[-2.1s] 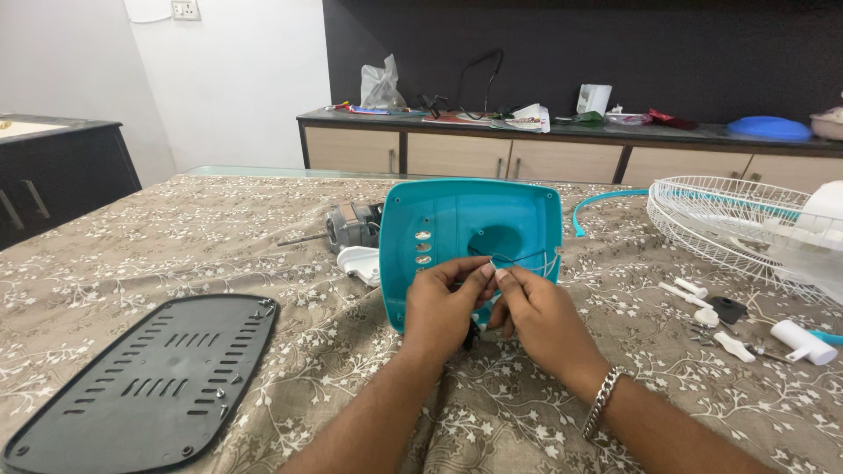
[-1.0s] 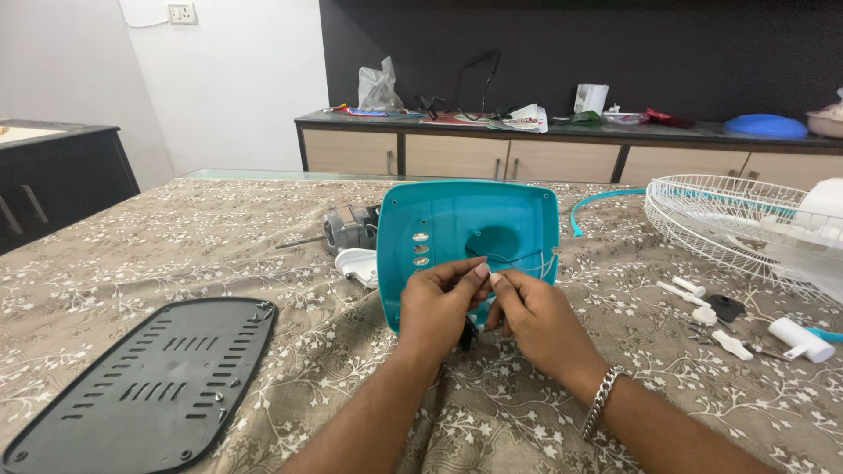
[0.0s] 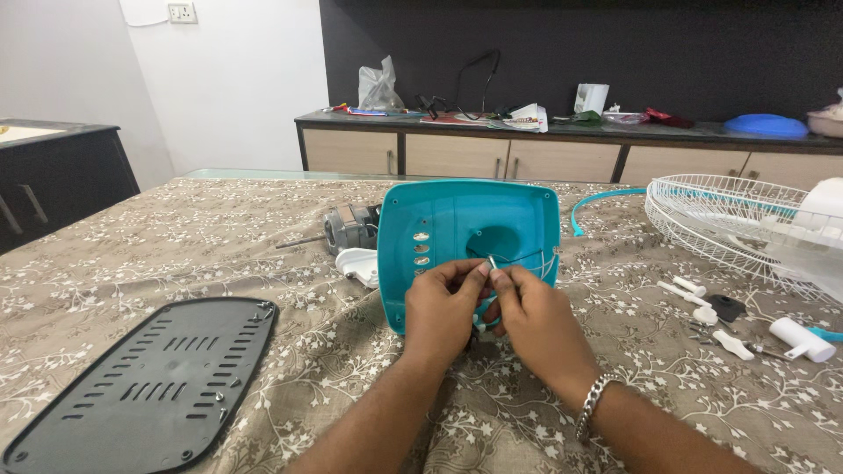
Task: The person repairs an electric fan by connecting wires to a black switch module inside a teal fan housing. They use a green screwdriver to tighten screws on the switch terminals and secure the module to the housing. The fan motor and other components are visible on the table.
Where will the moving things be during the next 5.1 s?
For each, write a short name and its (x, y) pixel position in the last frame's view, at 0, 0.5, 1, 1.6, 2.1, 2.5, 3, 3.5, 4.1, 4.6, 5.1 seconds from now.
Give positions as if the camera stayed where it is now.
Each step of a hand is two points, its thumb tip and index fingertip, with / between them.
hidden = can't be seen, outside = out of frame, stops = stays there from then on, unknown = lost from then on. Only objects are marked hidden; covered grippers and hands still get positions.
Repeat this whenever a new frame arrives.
thin fan wires: (495, 261) (488, 259) (489, 261) (487, 262) (481, 267) stops
left hand: (483, 270)/(482, 269) (481, 267)/(479, 268) (481, 272)/(477, 273) (481, 267)/(482, 269) (474, 266)/(476, 267) (476, 265)/(473, 270) (479, 239)/(470, 277) (479, 271)/(470, 282) (489, 249)/(468, 260) (479, 271)/(462, 286) (486, 236)/(456, 268)
right hand: (496, 276)/(489, 289) (603, 286)/(613, 286) (533, 278)/(535, 264) (490, 280)/(493, 272) (487, 281)/(484, 275) (486, 276)/(486, 273) (497, 280)/(497, 268) (494, 284)/(495, 273) stops

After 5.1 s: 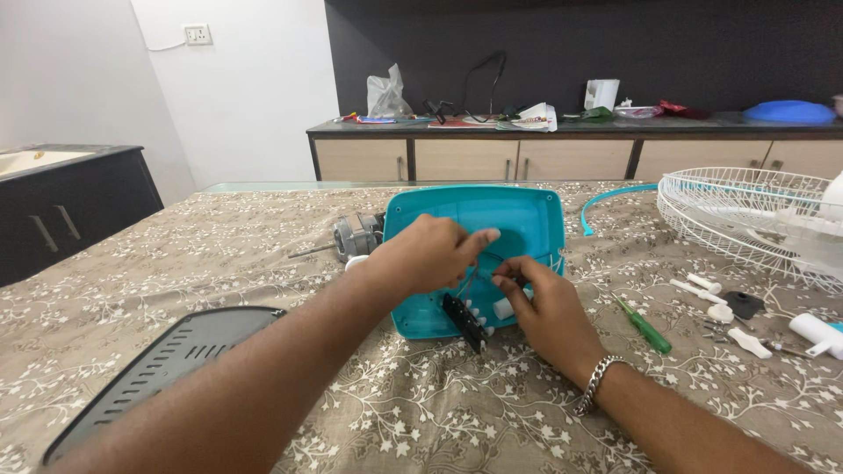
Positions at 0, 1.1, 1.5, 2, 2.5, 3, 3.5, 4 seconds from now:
thin fan wires: (483, 269) (495, 274) (500, 271) (495, 269) (498, 266) (498, 270) (497, 262) (501, 272)
left hand: (487, 240)/(459, 271) (492, 257)/(488, 292) (487, 274)/(484, 268) (497, 264)/(495, 292) (491, 272)/(472, 266) (498, 271)/(492, 288) (487, 246)/(486, 291) (473, 283)/(477, 275)

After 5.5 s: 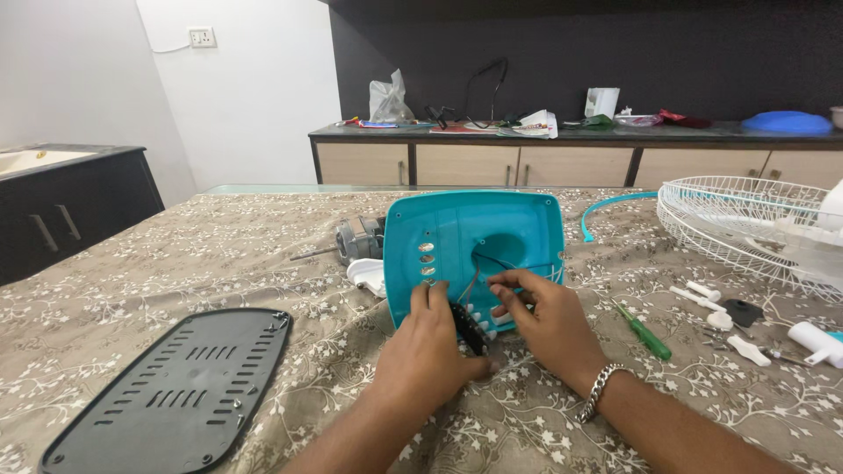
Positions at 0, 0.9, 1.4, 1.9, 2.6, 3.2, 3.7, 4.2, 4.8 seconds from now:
black switch module: (469, 329) (476, 315) (467, 292) (469, 288) stops
left hand: (495, 373)/(436, 280) (498, 354)/(451, 282) (496, 328)/(443, 247) (490, 317)/(427, 245) (491, 308)/(419, 248) stops

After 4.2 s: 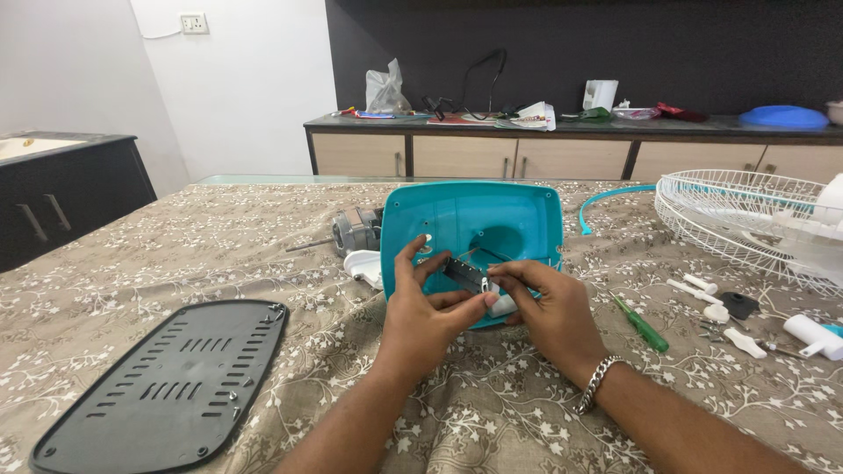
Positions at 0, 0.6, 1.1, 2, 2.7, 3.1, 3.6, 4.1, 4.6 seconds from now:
black switch module: (465, 275) (467, 276) (468, 278) (466, 278) (458, 279) (472, 318) (480, 325) stops
left hand: (488, 296)/(419, 237) (489, 297)/(420, 239) (489, 298)/(419, 240) (486, 295)/(420, 239) (488, 311)/(427, 238) (491, 355)/(466, 282) (469, 290)/(470, 288) (476, 305)/(440, 270) (502, 360)/(458, 285)
right hand: (503, 281)/(494, 273) (503, 281)/(494, 272) (499, 281)/(490, 272) (499, 282)/(490, 273) (502, 278)/(500, 271) (502, 277)/(499, 273) (490, 293)/(486, 285) (493, 289)/(493, 283) (509, 273)/(502, 274)

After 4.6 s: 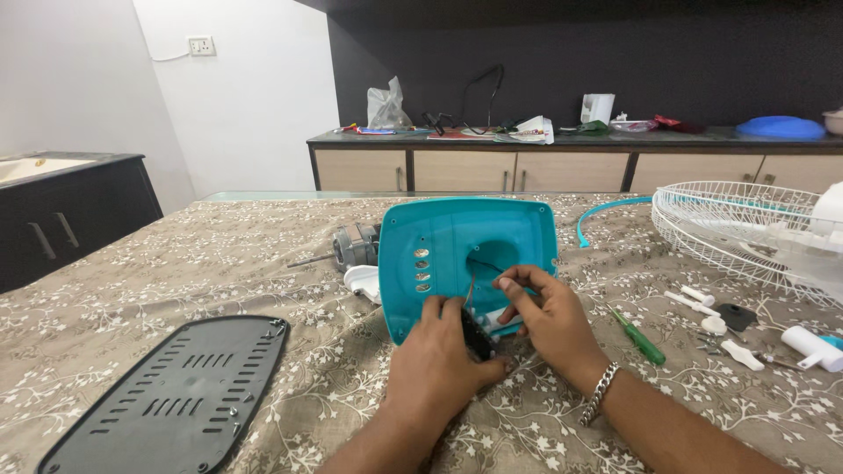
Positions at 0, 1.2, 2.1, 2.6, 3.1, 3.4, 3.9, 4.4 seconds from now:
black switch module: (476, 334) (491, 311) (489, 329) (479, 286) (471, 275) (474, 278) stops
left hand: (500, 372)/(456, 297) (511, 312)/(477, 293) (526, 346)/(468, 321) (494, 280)/(485, 277) (477, 279)/(453, 260) (477, 283)/(452, 265) (479, 284)/(464, 264) (473, 284)/(463, 269)
right hand: (506, 285)/(499, 286) (515, 276)/(507, 277) (509, 285)/(506, 282) (523, 276)/(518, 276) (505, 284)/(497, 289) (506, 283)/(498, 287) (507, 286)/(500, 288) (501, 292)/(498, 290)

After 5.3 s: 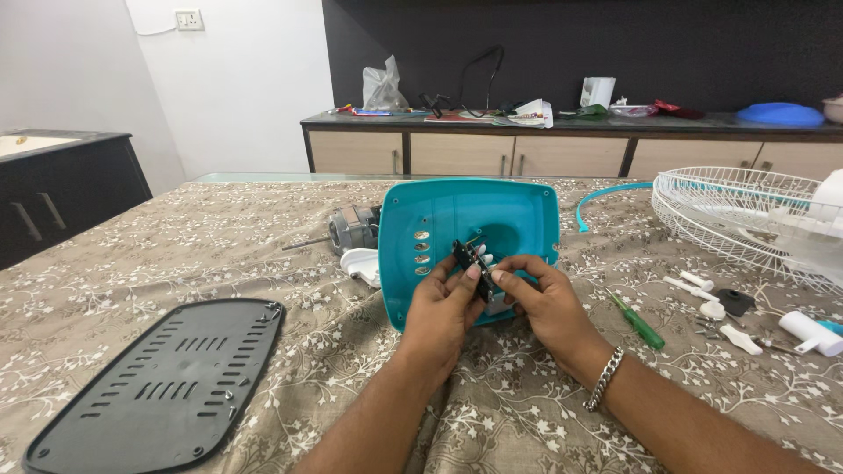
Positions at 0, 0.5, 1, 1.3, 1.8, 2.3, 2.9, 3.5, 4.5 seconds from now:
black switch module: (473, 269) (475, 270) (471, 268) (470, 269) (476, 279) (494, 308) stops
left hand: (473, 270)/(458, 256) (476, 272)/(460, 257) (473, 269)/(459, 255) (472, 270)/(457, 254) (480, 285)/(471, 270) (492, 290)/(480, 263) (482, 282)/(477, 278) (472, 281)/(472, 283) (496, 336)/(476, 299)
right hand: (499, 276)/(495, 276) (499, 281)/(499, 276) (498, 285)/(495, 278) (495, 286)/(492, 280) (518, 262)/(509, 259) (511, 276)/(502, 272) (503, 286)/(494, 278) (498, 287)/(495, 280) (513, 270)/(507, 264)

